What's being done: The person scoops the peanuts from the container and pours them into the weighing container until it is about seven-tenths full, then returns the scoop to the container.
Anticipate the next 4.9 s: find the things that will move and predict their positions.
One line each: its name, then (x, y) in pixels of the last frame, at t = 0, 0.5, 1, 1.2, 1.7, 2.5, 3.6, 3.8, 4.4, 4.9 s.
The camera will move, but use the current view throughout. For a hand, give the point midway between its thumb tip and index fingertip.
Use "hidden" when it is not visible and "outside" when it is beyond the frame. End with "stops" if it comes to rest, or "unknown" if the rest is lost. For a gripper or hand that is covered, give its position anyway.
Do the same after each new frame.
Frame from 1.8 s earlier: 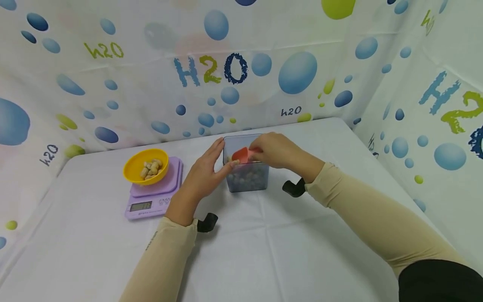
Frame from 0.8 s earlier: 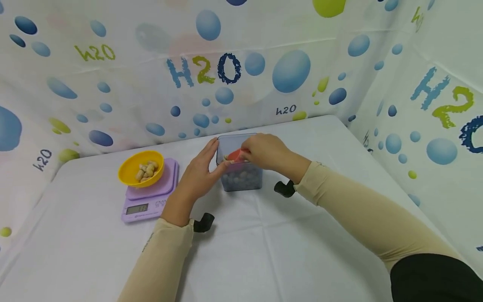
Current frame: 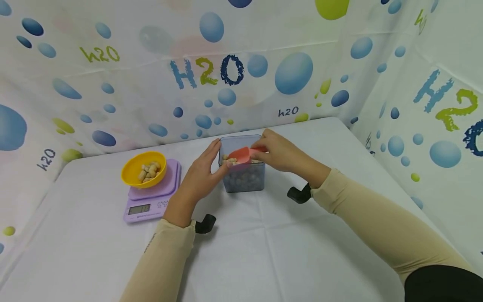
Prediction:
right hand: (244, 155) (252, 150) (251, 149) (253, 149) (254, 148) (241, 159) (238, 159) (240, 157) (245, 150) (253, 147)

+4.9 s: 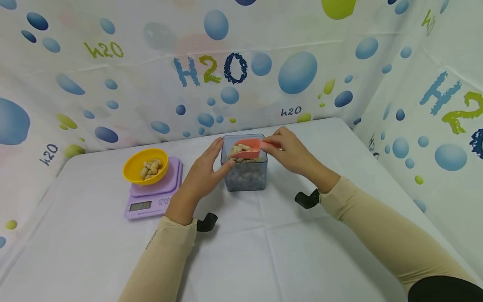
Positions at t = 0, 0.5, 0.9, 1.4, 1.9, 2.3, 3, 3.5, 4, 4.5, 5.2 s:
coral plastic scoop: (249, 148) (252, 145) (254, 142) (253, 139) (224, 132) (183, 138) (155, 157) (149, 160) (151, 156) (163, 150) (222, 137)
scoopful of peanuts: (241, 148) (244, 145) (245, 143) (245, 140) (215, 132) (173, 138) (147, 159) (143, 163) (146, 166) (146, 166) hidden
right hand: (255, 146) (259, 143) (260, 141) (260, 137) (232, 131) (191, 136) (158, 156) (153, 156) (156, 151) (168, 145) (229, 136)

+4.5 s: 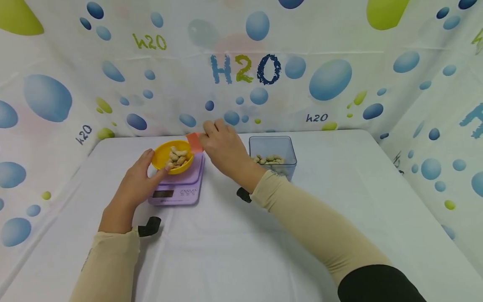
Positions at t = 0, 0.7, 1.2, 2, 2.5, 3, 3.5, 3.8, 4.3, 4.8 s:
coral plastic scoop: (195, 143) (253, 137) (284, 145) (273, 153) (277, 159) (274, 156) (272, 156) (265, 157) (268, 155) (275, 150)
right hand: (200, 139) (260, 136) (290, 143) (282, 156) (280, 159) (276, 156) (275, 156) (268, 160) (273, 153) (282, 147)

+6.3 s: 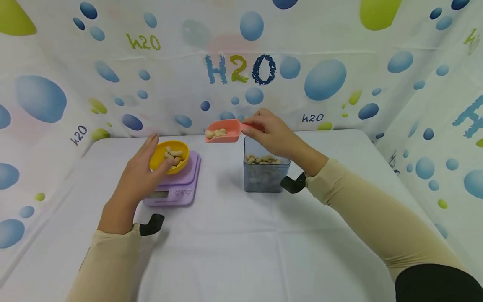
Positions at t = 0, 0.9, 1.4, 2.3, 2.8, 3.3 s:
coral plastic scoop: (226, 131) (175, 148) (168, 149) (200, 140) (269, 143) (260, 156)
scoopful of peanuts: (216, 133) (168, 151) (165, 157) hidden hidden hidden
left hand: (161, 147) (149, 159) (150, 159) (150, 158) (182, 143) (247, 151)
right hand: (236, 129) (178, 146) (174, 146) (204, 139) (277, 143) (264, 154)

